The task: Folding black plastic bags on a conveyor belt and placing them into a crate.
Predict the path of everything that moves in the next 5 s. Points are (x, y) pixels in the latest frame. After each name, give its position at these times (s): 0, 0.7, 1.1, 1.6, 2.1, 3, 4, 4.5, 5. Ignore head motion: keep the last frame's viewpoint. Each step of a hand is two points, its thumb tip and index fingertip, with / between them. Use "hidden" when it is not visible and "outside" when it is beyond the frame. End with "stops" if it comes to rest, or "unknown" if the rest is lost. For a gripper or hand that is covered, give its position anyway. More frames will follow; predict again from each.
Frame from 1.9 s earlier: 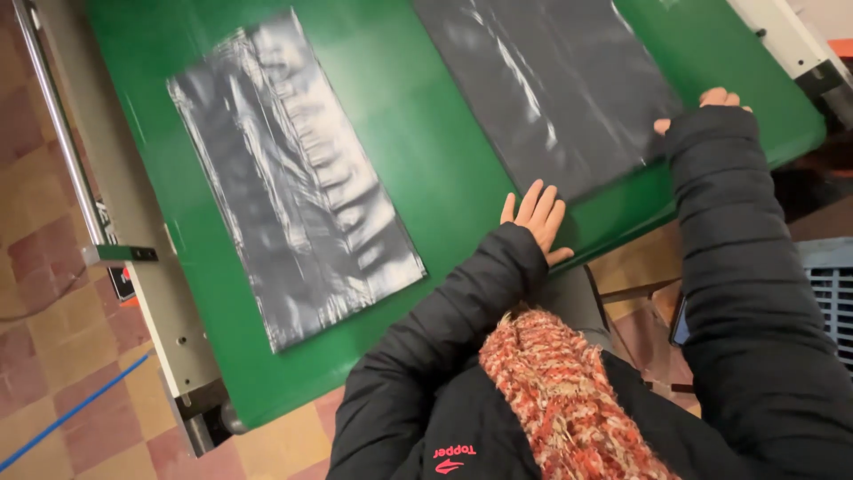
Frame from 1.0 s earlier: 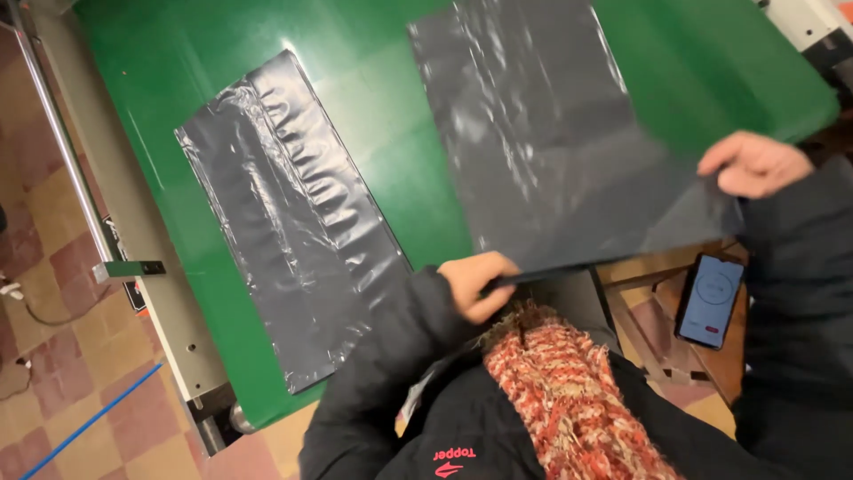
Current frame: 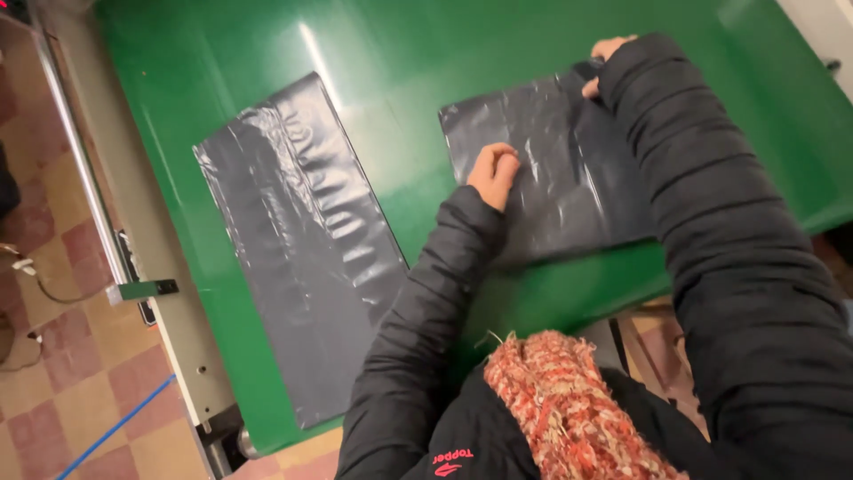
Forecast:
black plastic bag: (553, 167) (562, 164) (560, 190) (557, 191) (571, 182) (558, 160) stops
black plastic bag: (304, 247) (304, 247) (304, 247) (304, 247) (304, 247) (367, 177) (433, 170) (411, 174) (418, 172)
left hand: (510, 161)/(509, 152) (492, 223)/(483, 181) (517, 250)/(515, 240) (523, 174)/(507, 176) (501, 252)/(484, 213) (348, 295)/(347, 282) (423, 161)/(417, 151) (320, 165)/(364, 158) (386, 240)/(381, 236)
right hand: (583, 95)/(593, 63) (633, 199)/(623, 185) (533, 256)/(525, 238) (587, 216)/(587, 202) (542, 190)/(555, 150) (484, 264)/(477, 250) (480, 122)/(484, 103) (482, 182)/(473, 182) (437, 229)/(416, 203)

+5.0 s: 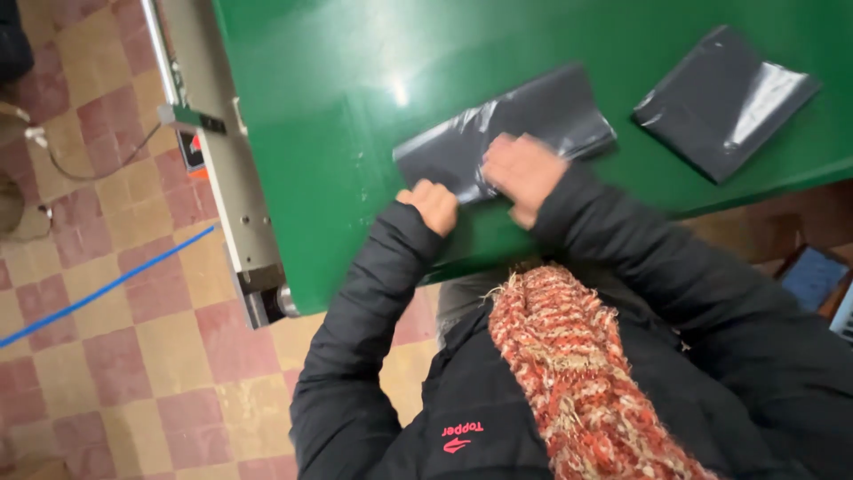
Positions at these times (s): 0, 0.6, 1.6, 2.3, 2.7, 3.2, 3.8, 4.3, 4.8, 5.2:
black plastic bag: (725, 104) (725, 104) outside outside outside outside outside hidden hidden hidden
black plastic bag: (504, 136) (546, 144) outside outside outside outside outside hidden hidden hidden
left hand: (454, 214)/(449, 209) (502, 144)/(482, 131) outside outside (747, 85)/(724, 52) (670, 105)/(645, 114) (616, 112)/(596, 131) (647, 138)/(642, 91) (656, 130)/(647, 84) (642, 143)/(637, 135)
right hand: (518, 199)/(494, 172) (556, 165)/(537, 155) (711, 36)/outside (704, 8)/outside outside outside outside (764, 2)/outside outside outside

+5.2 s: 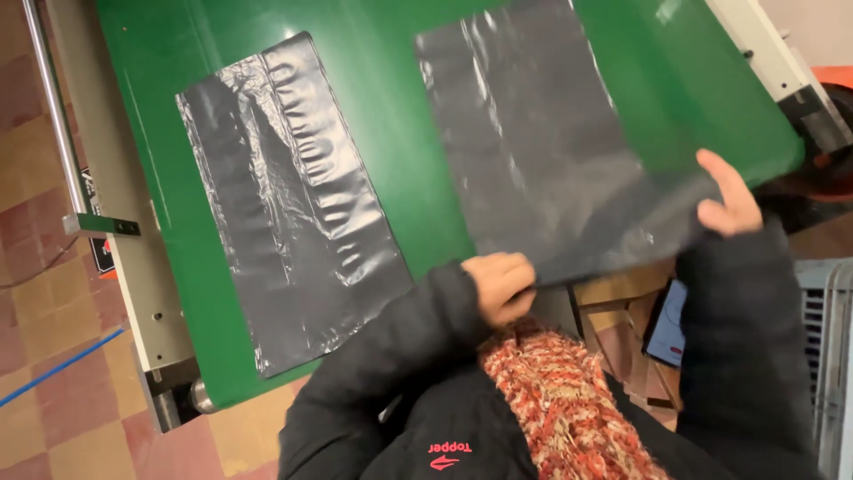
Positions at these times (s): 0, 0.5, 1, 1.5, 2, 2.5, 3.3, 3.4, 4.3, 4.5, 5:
black plastic bag: (546, 153) (506, 202) (510, 183) (527, 192) (534, 195) (545, 202) (504, 246) stops
black plastic bag: (293, 203) (293, 203) (293, 203) (293, 203) (293, 203) (293, 203) (222, 193) (226, 201) (315, 215) (312, 215) (300, 223)
left hand: (525, 287)/(519, 280) (413, 166)/(404, 161) (466, 179)/(458, 168) (422, 195)/(431, 189) (492, 258)/(487, 257) (511, 191)/(499, 183) (348, 299)/(339, 283) (336, 317)/(324, 294) (243, 177)/(237, 175) (260, 197)/(243, 184) (228, 226)/(286, 208)
right hand: (702, 204)/(694, 161) (558, 109)/(558, 100) (535, 119)/(540, 89) (595, 211)/(588, 210) (503, 270)/(491, 249) (588, 236)/(582, 228) (365, 289)/(344, 261) (378, 283)/(360, 270) (359, 147)/(361, 113) (364, 157)/(369, 128) (391, 223)/(377, 219)

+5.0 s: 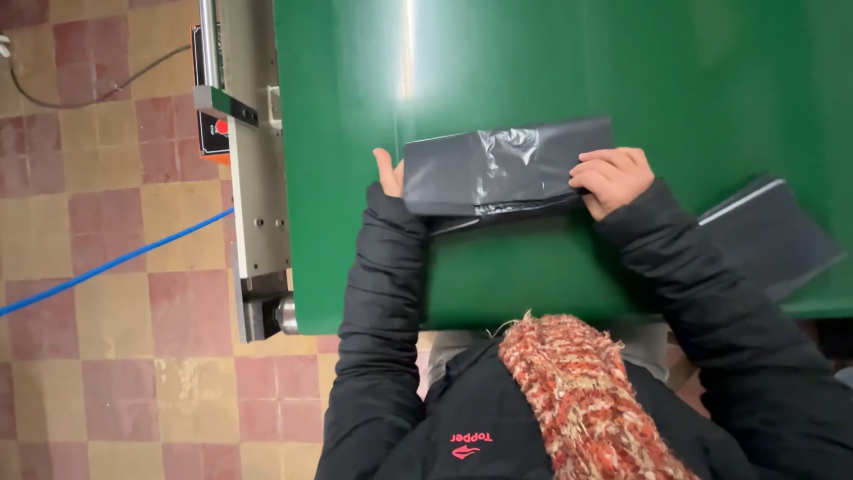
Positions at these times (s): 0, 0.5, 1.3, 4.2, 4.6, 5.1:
black plastic bag: (507, 171) (526, 152) (536, 160) hidden hidden hidden
left hand: (376, 150)/(432, 139) (463, 216)/(462, 207) (496, 141)/(472, 142) (711, 242)/(690, 246) (764, 210)/(757, 178) (732, 208)/(742, 142)
right hand: (584, 185)/(575, 179) (509, 210)/(492, 182) (547, 185)/(546, 181) outside outside (829, 101)/outside

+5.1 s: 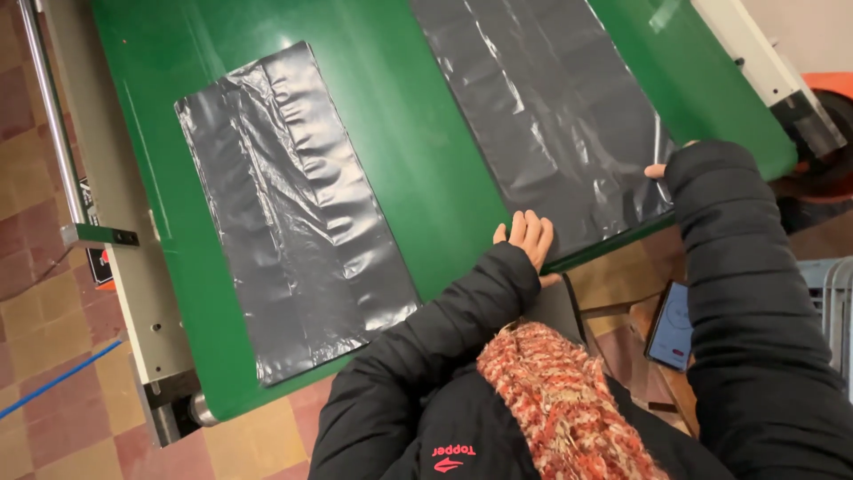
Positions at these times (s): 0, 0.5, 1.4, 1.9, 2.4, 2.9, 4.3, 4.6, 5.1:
black plastic bag: (553, 107) (588, 129) (554, 220) (544, 228) (579, 212) (556, 229) (586, 248) stops
black plastic bag: (296, 213) (296, 213) (296, 213) (296, 213) (296, 213) (296, 213) (239, 262) (349, 203) (342, 190)
left hand: (557, 280)/(545, 221) (552, 257)/(546, 245) (455, 172)/(435, 161) (413, 199)/(466, 189) (493, 263)/(476, 219) (522, 255)/(526, 245) (328, 310)/(326, 300) (313, 154)/(305, 150) (339, 173)/(320, 161)
right hand: (646, 161)/(681, 147) (695, 150)/(689, 134) (585, 140)/(603, 103) (609, 170)/(611, 164) (644, 222)/(638, 218) (552, 270)/(540, 253) (502, 272)/(503, 261) (464, 135)/(460, 111) (444, 144)/(449, 116)

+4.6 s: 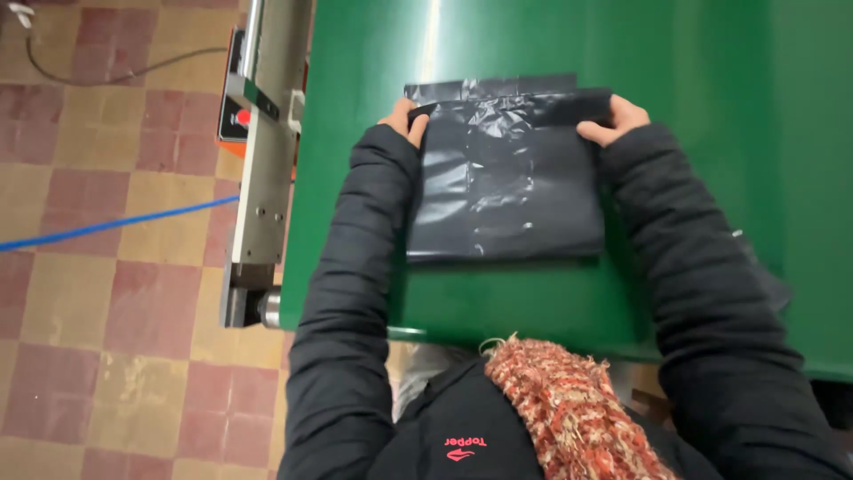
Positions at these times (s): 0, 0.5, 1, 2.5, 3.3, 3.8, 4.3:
black plastic bag: (762, 273) (762, 273) (762, 273) (727, 197) outside outside hidden
black plastic bag: (507, 173) (493, 175) (484, 191) (734, 197) outside outside hidden
left hand: (424, 117)/(413, 112) (441, 143)/(422, 126) (374, 175)/(424, 175) (631, 171)/(616, 159) (756, 283)/(750, 254) (566, 241)/(551, 251) (593, 283)/(578, 286)
right hand: (580, 128)/(581, 102) (537, 135)/(549, 107) (562, 208)/(555, 202) (691, 208)/(757, 176) unknown

